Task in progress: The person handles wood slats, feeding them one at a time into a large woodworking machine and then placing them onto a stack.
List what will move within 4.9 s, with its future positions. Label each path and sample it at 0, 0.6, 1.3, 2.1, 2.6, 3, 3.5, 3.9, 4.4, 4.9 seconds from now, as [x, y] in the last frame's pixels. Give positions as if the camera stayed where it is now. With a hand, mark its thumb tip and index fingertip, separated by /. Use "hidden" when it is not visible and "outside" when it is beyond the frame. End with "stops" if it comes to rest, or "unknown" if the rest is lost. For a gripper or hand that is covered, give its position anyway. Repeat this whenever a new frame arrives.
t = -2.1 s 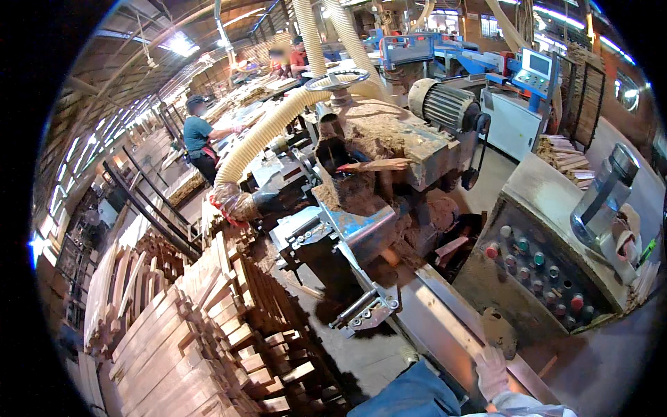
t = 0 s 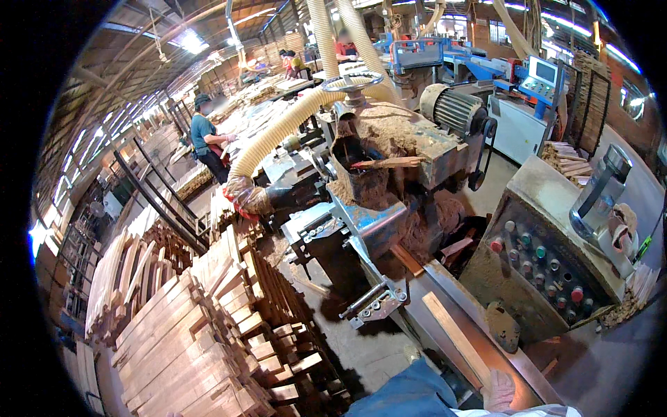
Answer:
wood slat: [455, 336] [424, 280] hidden hidden hidden hidden hidden hidden hidden hidden
wood slat: hidden [244, 325] [455, 333] [405, 262] hidden hidden hidden hidden hidden hidden
wood slat: hidden [246, 316] [463, 324] [452, 338] [419, 279] [418, 271] hidden hidden hidden hidden
wood slat: hidden hidden hidden hidden [203, 367] [307, 287] [459, 339] [435, 303] [405, 259] hidden
wood slat: hidden hidden hidden hidden [206, 357] [314, 281] [468, 332] [404, 248] [464, 338] [418, 277]
left hand: outside/[178, 414] [248, 328]/[250, 309] [181, 348]/[172, 322] outside/[171, 404] [187, 367]/[181, 339] [344, 309]/[353, 297] [215, 333]/[209, 300] [184, 384]/[167, 362] [192, 412]/[171, 386] [193, 369]/[185, 338]
right hand: [482, 386]/[490, 370] [416, 315]/[419, 299] [482, 380]/[494, 363] [477, 389]/[484, 374] [443, 319]/[444, 309] [380, 349]/[382, 310] [484, 385]/[497, 367] [435, 310]/[447, 286] [478, 386]/[484, 369] [430, 311]/[435, 295]

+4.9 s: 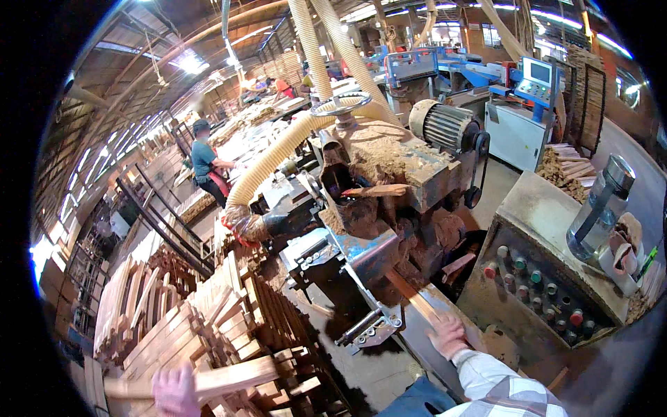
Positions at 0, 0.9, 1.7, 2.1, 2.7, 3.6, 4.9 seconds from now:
wood slat: [203, 388] [452, 345] [404, 287] hidden hidden hidden hidden
wood slat: [203, 378] [463, 338] [449, 357] [420, 303] [398, 299] hidden hidden
wood slat: hidden hidden [191, 407] [193, 394] [364, 337] hidden hidden
wood slat: hidden hidden [185, 401] [186, 386] [366, 333] [405, 289] [404, 288]
wood slat: hidden hidden [177, 393] [177, 393] [177, 393] hidden [374, 334]
left hand: [195, 392]/[186, 364] [186, 373]/[172, 347] outside/[166, 399] [179, 396]/[172, 377] [345, 340]/[358, 323] [178, 402]/[166, 383] [349, 340]/[364, 325]
right hand: [428, 333]/[432, 317] [477, 396]/[493, 374] [476, 401]/[482, 382] [449, 344]/[451, 327] [408, 387]/[416, 358] [431, 340]/[439, 319] [413, 388]/[423, 362]

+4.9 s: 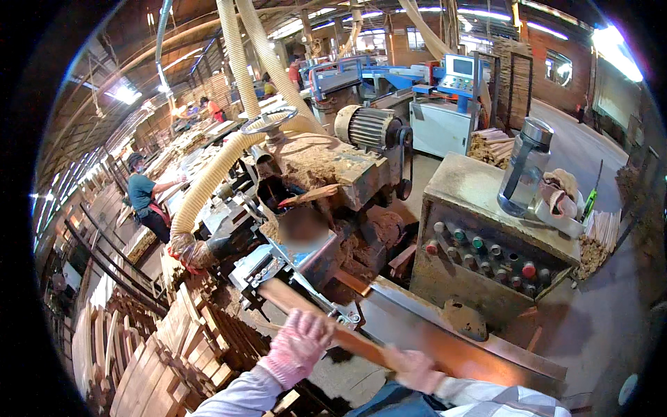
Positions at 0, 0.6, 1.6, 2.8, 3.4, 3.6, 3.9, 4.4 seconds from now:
wood slat: [333, 332] [379, 290] [385, 304] hidden hidden hidden hidden hidden
wood slat: hidden hidden [178, 415] [393, 315] [363, 287] [355, 279] hidden hidden
wood slat: hidden hidden [175, 403] [401, 292] [393, 312] [418, 334] [401, 304] [359, 319]
wood slat: hidden hidden hidden outside outside outside outside [228, 347]
wood slat: hidden hidden hidden outside outside outside outside [228, 341]
left hand: [312, 343]/[322, 325] [172, 351]/[165, 323] outside/[146, 399] [137, 357]/[133, 366] outside/[146, 416] outside/[145, 413] outside/[158, 406] [266, 356]/[261, 345]
right hand: [389, 377]/[391, 350] [415, 340]/[415, 321] [424, 339]/[420, 322] [408, 324]/[407, 306] [436, 346]/[439, 330] [451, 350]/[453, 335] [432, 328]/[434, 316] [332, 366]/[314, 333]

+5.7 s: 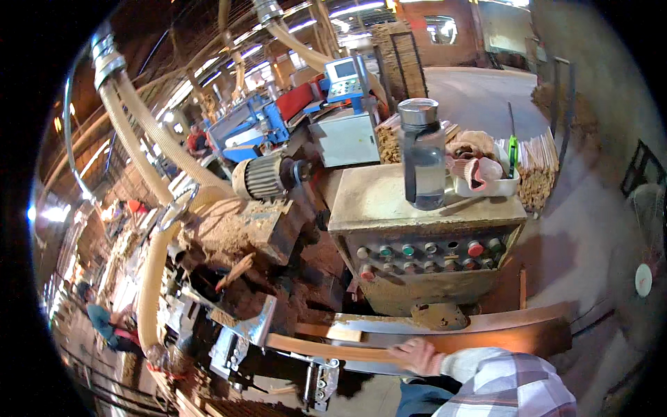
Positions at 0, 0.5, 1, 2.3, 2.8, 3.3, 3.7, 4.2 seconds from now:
wood slat: [339, 351] [374, 338] [324, 361] hidden hidden hidden hidden hidden
wood slat: hidden outside outside [314, 325] hidden hidden hidden hidden
wood slat: hidden hidden outside [383, 343] [349, 337] [310, 355] hidden hidden
wood slat: hidden hidden hidden hidden hidden outside [290, 382] [373, 344]
wood slat: hidden hidden hidden outside hidden outside [289, 373] [373, 321]
right hand: [400, 368]/[390, 350] [428, 345]/[414, 331] outside/[286, 397] [422, 350]/[411, 332] [403, 343]/[390, 327] outside/[259, 413] [373, 413]/[357, 376] [436, 355]/[434, 329]

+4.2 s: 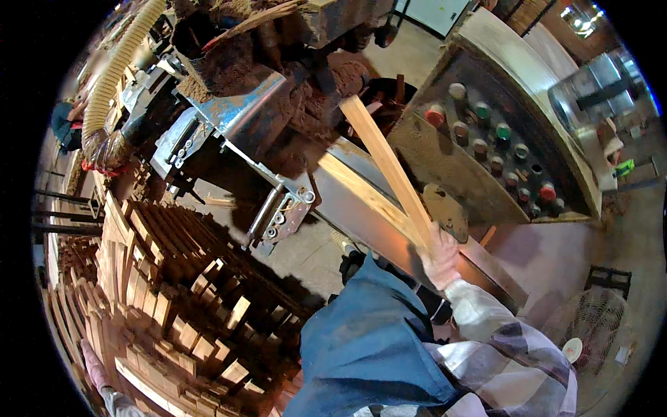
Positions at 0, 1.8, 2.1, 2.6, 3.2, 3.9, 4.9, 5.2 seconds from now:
wood slat: [388, 172] [253, 205] hidden hidden hidden hidden hidden hidden
wood slat: hidden [292, 235] [402, 242] hidden hidden hidden hidden hidden
wood slat: hidden [290, 228] [414, 226] [291, 140] [367, 202] [310, 156] hidden hidden
wood slat: hidden [127, 414] [110, 373] [121, 377] [109, 330] [223, 194] [293, 155] [311, 147]
wood slat: [96, 390] [96, 390] [104, 367] [113, 376] [100, 330] [219, 195] [291, 132] [388, 222]
left hand: [81, 344]/[77, 336] [182, 271]/[178, 244] [122, 377]/[96, 372] [137, 395]/[112, 387] [119, 393]/[103, 379] [280, 223]/[286, 210] outside outside
right hand: [418, 250]/[432, 222] [381, 263]/[377, 228] [439, 272]/[452, 247] [346, 201]/[354, 171] [405, 256]/[406, 237] [327, 273]/[321, 222] [358, 205]/[360, 171] [432, 270]/[431, 249]

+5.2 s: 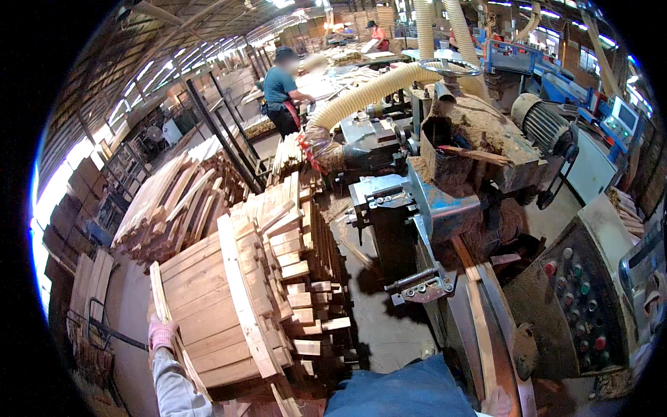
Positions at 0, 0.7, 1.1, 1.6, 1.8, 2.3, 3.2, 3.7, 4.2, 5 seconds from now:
wood slat: [483, 339] [476, 278] [470, 273] hidden hidden hidden hidden hidden hidden hidden
wood slat: [170, 323] [293, 247] [431, 250] [501, 307] [475, 252] [477, 332] [469, 261] hidden hidden hidden
wood slat: hidden [283, 255] [420, 249] [480, 317] [476, 298] [461, 252] hidden hidden hidden hidden
wood slat: [243, 297] [243, 297] [243, 297] [235, 253] [232, 266] [221, 300] [431, 261] [498, 322] [467, 255] [465, 274]
wood slat: hidden hidden hidden hidden hidden [206, 301] [394, 263] [484, 330] hidden hidden
wood slat: [231, 374] [231, 374] [231, 374] [231, 374] [231, 374] [231, 374] [231, 374] [231, 374] [231, 374] [237, 388]
left hand: [173, 324]/[163, 319] [282, 221]/[285, 224] [432, 279]/[413, 251] [241, 276]/[220, 248] [237, 274]/[216, 252] [190, 270]/[201, 267] [407, 251]/[393, 244] [182, 280]/[168, 262] [165, 369]/[157, 366] [183, 385]/[191, 380]
right hand: [487, 394]/[498, 377] [471, 303]/[479, 291] [436, 341]/[459, 305] [490, 373]/[509, 358] [478, 314]/[492, 296] [480, 389]/[491, 375] [422, 344]/[436, 310] [490, 394]/[512, 378] [473, 320]/[493, 302] [479, 315]/[487, 297]

